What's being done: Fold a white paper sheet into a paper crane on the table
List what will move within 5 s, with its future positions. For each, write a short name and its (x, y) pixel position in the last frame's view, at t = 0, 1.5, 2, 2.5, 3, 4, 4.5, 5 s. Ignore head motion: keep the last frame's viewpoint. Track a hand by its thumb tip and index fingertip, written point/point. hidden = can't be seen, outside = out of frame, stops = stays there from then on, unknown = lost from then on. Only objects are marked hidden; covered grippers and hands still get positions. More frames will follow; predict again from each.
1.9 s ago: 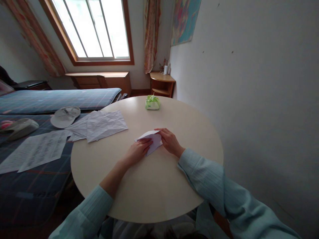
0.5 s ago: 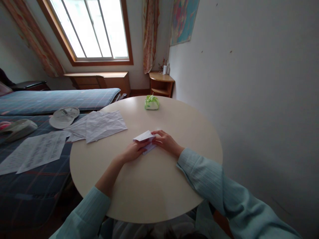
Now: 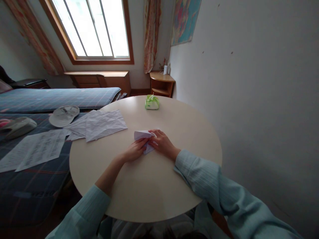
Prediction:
left hand: (146, 147)/(149, 139) (150, 156)/(149, 139) (147, 152)/(149, 139) (148, 151)/(150, 137) (148, 151)/(151, 140) (149, 142)/(150, 141) stops
right hand: (150, 142)/(149, 140) (150, 142)/(147, 140) (150, 143)/(147, 139) (150, 139)/(149, 138) (150, 138)/(149, 137) (155, 137)/(149, 136) (159, 132)/(158, 131) (155, 143)/(153, 141)

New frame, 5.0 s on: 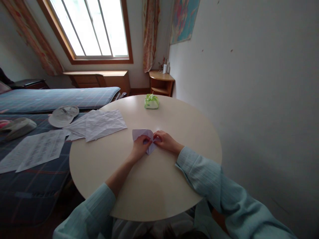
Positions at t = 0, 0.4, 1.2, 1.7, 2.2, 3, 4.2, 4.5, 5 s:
right hand: (155, 142)/(153, 140) (155, 142)/(153, 141) (150, 143)/(152, 144) (150, 143)/(152, 144) (150, 143)/(152, 144) (150, 141)/(151, 142) (151, 149)/(150, 136) (151, 141)/(152, 137) (151, 140)/(152, 136)

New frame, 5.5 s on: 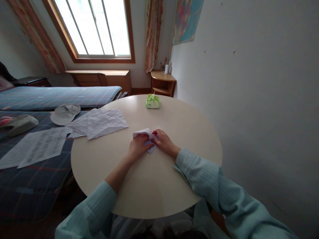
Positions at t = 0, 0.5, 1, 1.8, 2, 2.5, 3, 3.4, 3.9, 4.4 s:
folded white paper: (149, 139) (149, 139) (149, 140) (149, 139) (149, 141) (148, 142) (145, 143) (145, 145) stops
left hand: (153, 145)/(152, 140) (152, 145)/(150, 139) (153, 137)/(152, 138) (150, 139)/(150, 137) (151, 138)/(151, 137) (147, 131)/(147, 129) (145, 128)/(144, 127) (144, 128)/(142, 128) (143, 127)/(142, 126) (144, 129)/(144, 129)
right hand: (152, 139)/(152, 136) (152, 140)/(152, 135) (151, 139)/(153, 137) (151, 141)/(154, 139) (151, 140)/(154, 139) (150, 146)/(151, 142) (149, 147)/(151, 143) (149, 149)/(150, 145) stops

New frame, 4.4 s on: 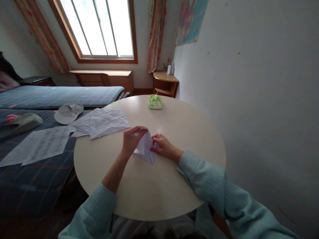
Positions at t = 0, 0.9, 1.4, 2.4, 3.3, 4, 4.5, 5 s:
left hand: (147, 130)/(147, 130) (147, 131)/(148, 131) (148, 132)/(148, 132) (149, 134)/(150, 134) (150, 135)/(152, 136) stops
right hand: (151, 150)/(152, 146) (150, 147)/(152, 146) (150, 143)/(151, 146) stops

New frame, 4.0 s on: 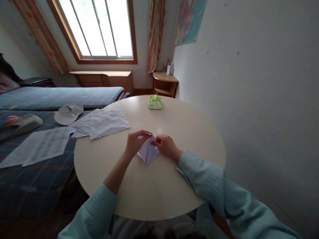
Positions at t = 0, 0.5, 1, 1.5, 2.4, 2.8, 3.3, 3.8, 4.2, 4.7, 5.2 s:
right hand: (150, 142)/(157, 145) (150, 143)/(157, 145) (150, 142)/(157, 145) (152, 141)/(157, 143) (151, 141)/(158, 144) (150, 142)/(156, 145) (154, 142)/(154, 138) (152, 140)/(152, 141) stops

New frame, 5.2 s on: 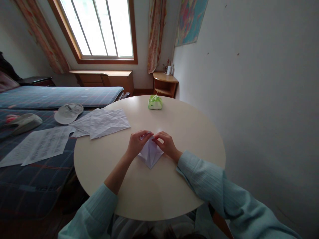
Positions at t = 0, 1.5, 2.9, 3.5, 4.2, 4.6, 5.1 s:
folded white paper: (151, 151) (150, 152) (151, 150) (151, 151) (149, 148) (150, 146) (152, 140)
left hand: (152, 135)/(153, 135) (152, 135)/(152, 136) (154, 137)/(155, 138) (154, 139)/(155, 139) (149, 137)/(151, 134) (146, 136)/(147, 128) (146, 136)/(149, 129)
right hand: (152, 139)/(153, 141) (153, 139)/(153, 142) (154, 140)/(154, 140) (154, 143)/(154, 143) (157, 142)/(153, 143) (156, 143)/(155, 144) (159, 138)/(159, 138)

